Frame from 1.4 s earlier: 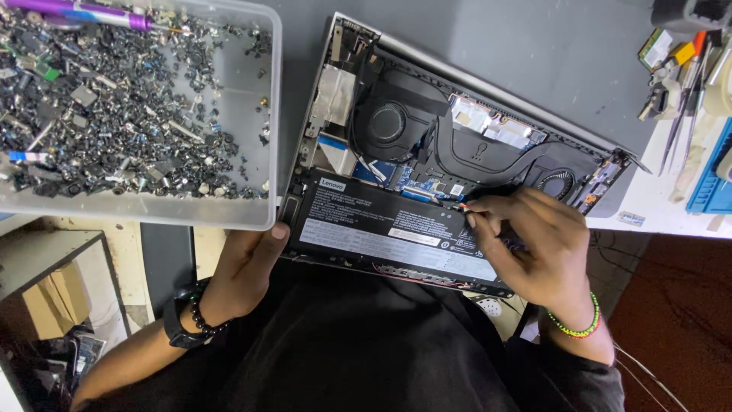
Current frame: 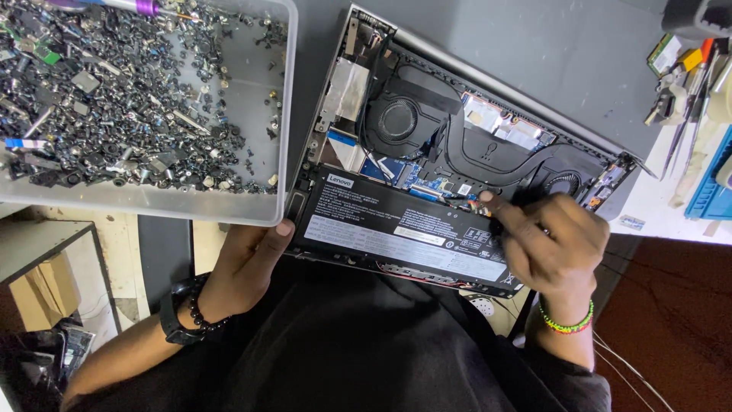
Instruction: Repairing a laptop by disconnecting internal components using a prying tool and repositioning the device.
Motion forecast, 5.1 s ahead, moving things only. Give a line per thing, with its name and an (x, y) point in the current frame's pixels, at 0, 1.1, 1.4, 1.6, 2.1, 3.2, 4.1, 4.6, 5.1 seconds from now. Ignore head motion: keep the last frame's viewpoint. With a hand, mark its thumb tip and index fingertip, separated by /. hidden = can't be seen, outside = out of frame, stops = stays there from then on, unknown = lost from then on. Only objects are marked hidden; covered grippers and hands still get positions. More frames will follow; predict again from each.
Lenovo laptop with exposed internals: (448, 171) (449, 169) (449, 172) (451, 170) (443, 172) (459, 194) (530, 262) (642, 340) outside
left hand: (283, 224)/(270, 252) (281, 225)/(303, 228) (284, 226)/(271, 254) (282, 226)/(266, 255) (287, 227)/(279, 253) (325, 247)/(306, 256) (374, 341)/(398, 304) (420, 339)/(361, 301) outside
right hand: (526, 210)/(494, 197) (488, 248)/(482, 223) (504, 227)/(487, 205) (502, 210)/(506, 189) (472, 174)/(478, 155) (586, 247)/(599, 239) (625, 313)/(621, 310) outside outside

